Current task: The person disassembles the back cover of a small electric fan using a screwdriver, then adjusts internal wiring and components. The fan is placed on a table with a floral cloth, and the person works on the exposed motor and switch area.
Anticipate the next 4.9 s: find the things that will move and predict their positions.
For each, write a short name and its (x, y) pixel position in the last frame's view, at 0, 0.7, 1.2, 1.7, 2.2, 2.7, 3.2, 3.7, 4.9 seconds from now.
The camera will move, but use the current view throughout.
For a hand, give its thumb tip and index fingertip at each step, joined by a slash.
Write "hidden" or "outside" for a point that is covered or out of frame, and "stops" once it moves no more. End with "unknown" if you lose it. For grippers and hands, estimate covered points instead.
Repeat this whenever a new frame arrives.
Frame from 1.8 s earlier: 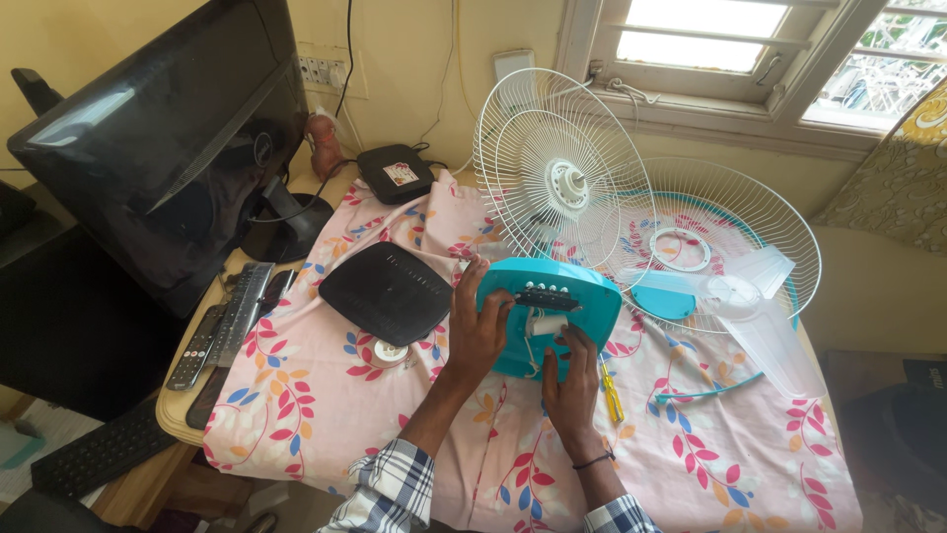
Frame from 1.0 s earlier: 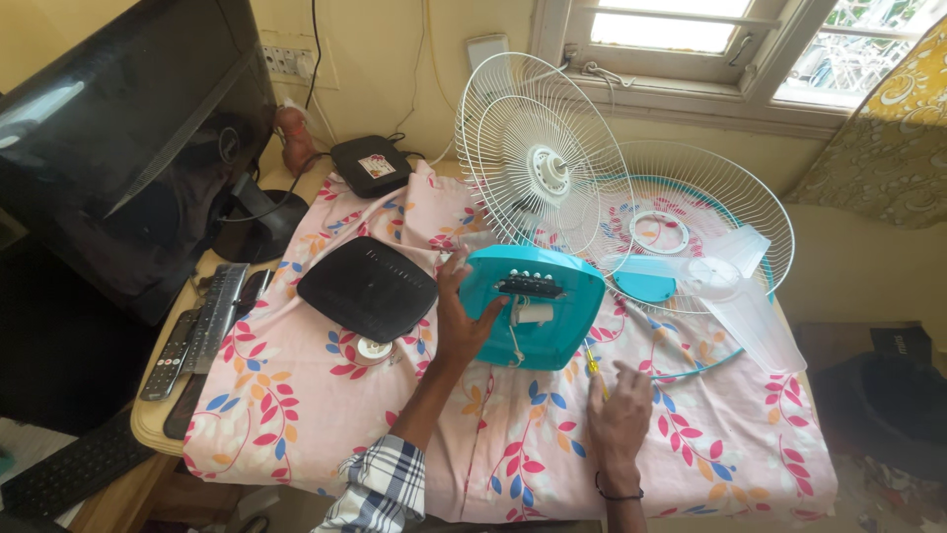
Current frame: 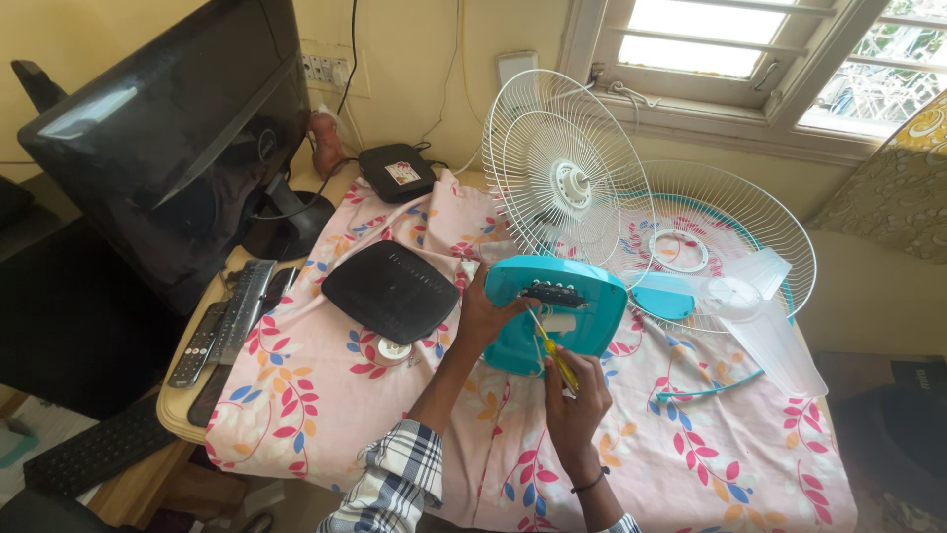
yellow-handled screwdriver: (552, 351) (544, 349) (542, 346) (540, 340) (542, 338) (541, 337) (545, 332) (545, 330) (558, 336)
right hand: (548, 358)/(560, 350) (537, 359)/(546, 340) (534, 360)/(543, 333) (533, 359)/(541, 333) (525, 354)/(539, 331) (531, 370)/(527, 336) (531, 348)/(538, 344) (540, 365)/(533, 335) (556, 356)/(562, 335)

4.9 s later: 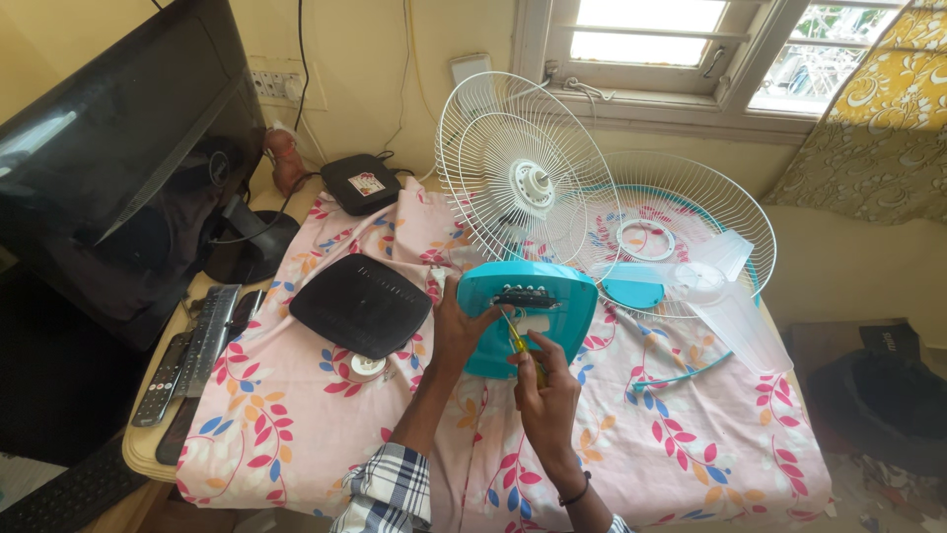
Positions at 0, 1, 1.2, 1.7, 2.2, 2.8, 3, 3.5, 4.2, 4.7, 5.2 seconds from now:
yellow-handled screwdriver: (516, 342) (508, 336) (504, 332) (505, 338) (504, 347) (503, 334) (501, 334) (502, 334) (578, 378) (594, 360) (583, 374)
right hand: (525, 359)/(530, 337) (511, 358)/(513, 333) (506, 359)/(507, 329) (511, 370)/(502, 331) (505, 369)/(496, 344) (503, 354)/(512, 340) (509, 359)/(507, 339) (515, 365)/(505, 335) (572, 368)/(578, 360) (588, 356)/(597, 349) (589, 351)/(594, 354)

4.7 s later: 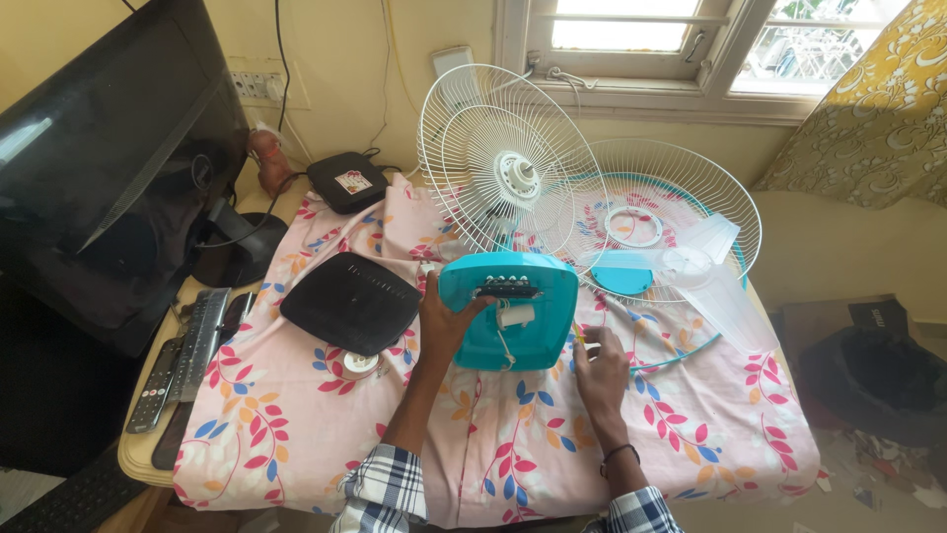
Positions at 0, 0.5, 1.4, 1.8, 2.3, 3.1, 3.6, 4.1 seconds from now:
yellow-handled screwdriver: (582, 345) (570, 360) stops
left hand: (494, 297)/(458, 278) (492, 298)/(458, 277) (478, 296)/(454, 282) (479, 299)/(454, 284) (486, 300)/(455, 282) (488, 297)/(458, 275) (467, 350)/(432, 322) (502, 372)/(502, 354)
right hand: (577, 342)/(586, 335) (577, 337)/(582, 339) (467, 302)/(476, 300) (471, 308)/(473, 296) (489, 318)/(491, 310) (528, 356)/(528, 349) (522, 355)/(519, 350) (516, 359)/(522, 343)

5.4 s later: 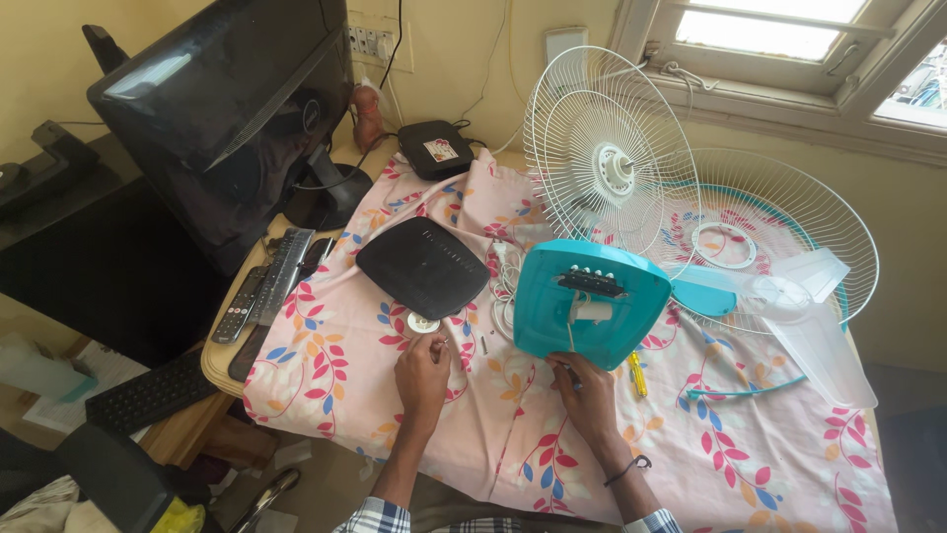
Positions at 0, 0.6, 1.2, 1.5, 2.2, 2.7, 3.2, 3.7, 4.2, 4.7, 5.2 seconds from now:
yellow-handled screwdriver: (636, 372) (636, 372) hidden hidden (638, 367) (644, 359) (641, 358) (636, 352) (633, 344) (629, 339) (634, 331)
left hand: (444, 346)/(441, 339) (445, 347)/(440, 336) (484, 351)/(484, 344) (549, 344)/(550, 329) (583, 324)/(577, 305) (590, 314)/(541, 266) (608, 296)/(557, 222) (607, 293)/(589, 235) stops
right hand: (557, 366)/(551, 356) (570, 358)/(568, 349) (614, 354)/(618, 341) (619, 354)/(622, 343) (636, 378)/(651, 363) (644, 361)/(648, 349) (635, 368)/(647, 355) (633, 365)/(645, 343) (627, 350)/(644, 332) (624, 351)/(641, 334) (630, 357)/(638, 329)

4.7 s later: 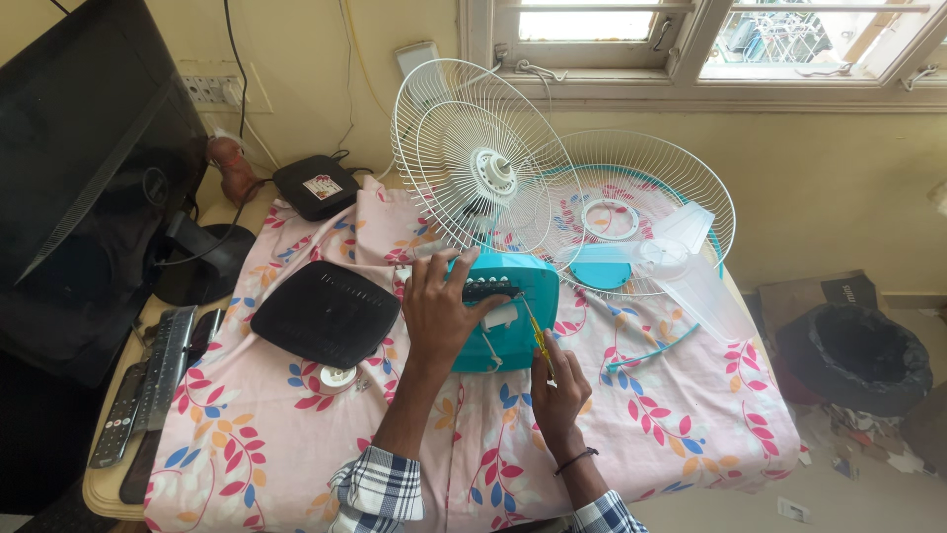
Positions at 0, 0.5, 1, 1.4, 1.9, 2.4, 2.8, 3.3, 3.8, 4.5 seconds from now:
right hand: (538, 350)/(548, 330) (543, 356)/(541, 329) (532, 357)/(535, 330) (519, 347)/(530, 327) (529, 333)/(540, 323) (521, 344)/(529, 326) (530, 337)/(538, 333) (533, 349)/(534, 328) (529, 348)/(545, 337) (547, 332)/(554, 330)

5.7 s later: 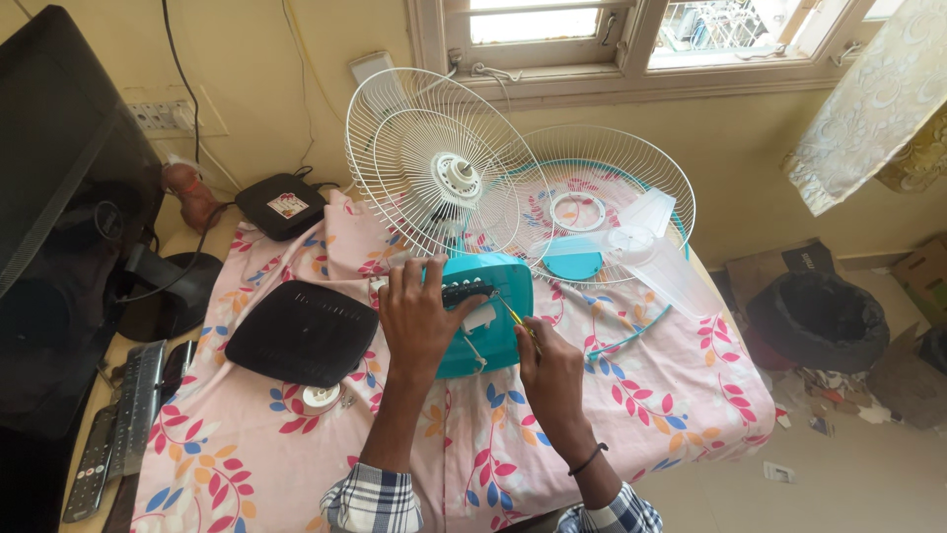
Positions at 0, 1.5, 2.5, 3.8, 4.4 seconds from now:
left hand: (486, 298)/(440, 259) (481, 302)/(442, 254) (481, 302)/(444, 255) (458, 293)/(425, 274) (462, 300)/(427, 279)
right hand: (519, 329)/(523, 325) (521, 346)/(525, 321) (518, 350)/(504, 325) (522, 336)/(526, 325) (514, 329)/(521, 324)

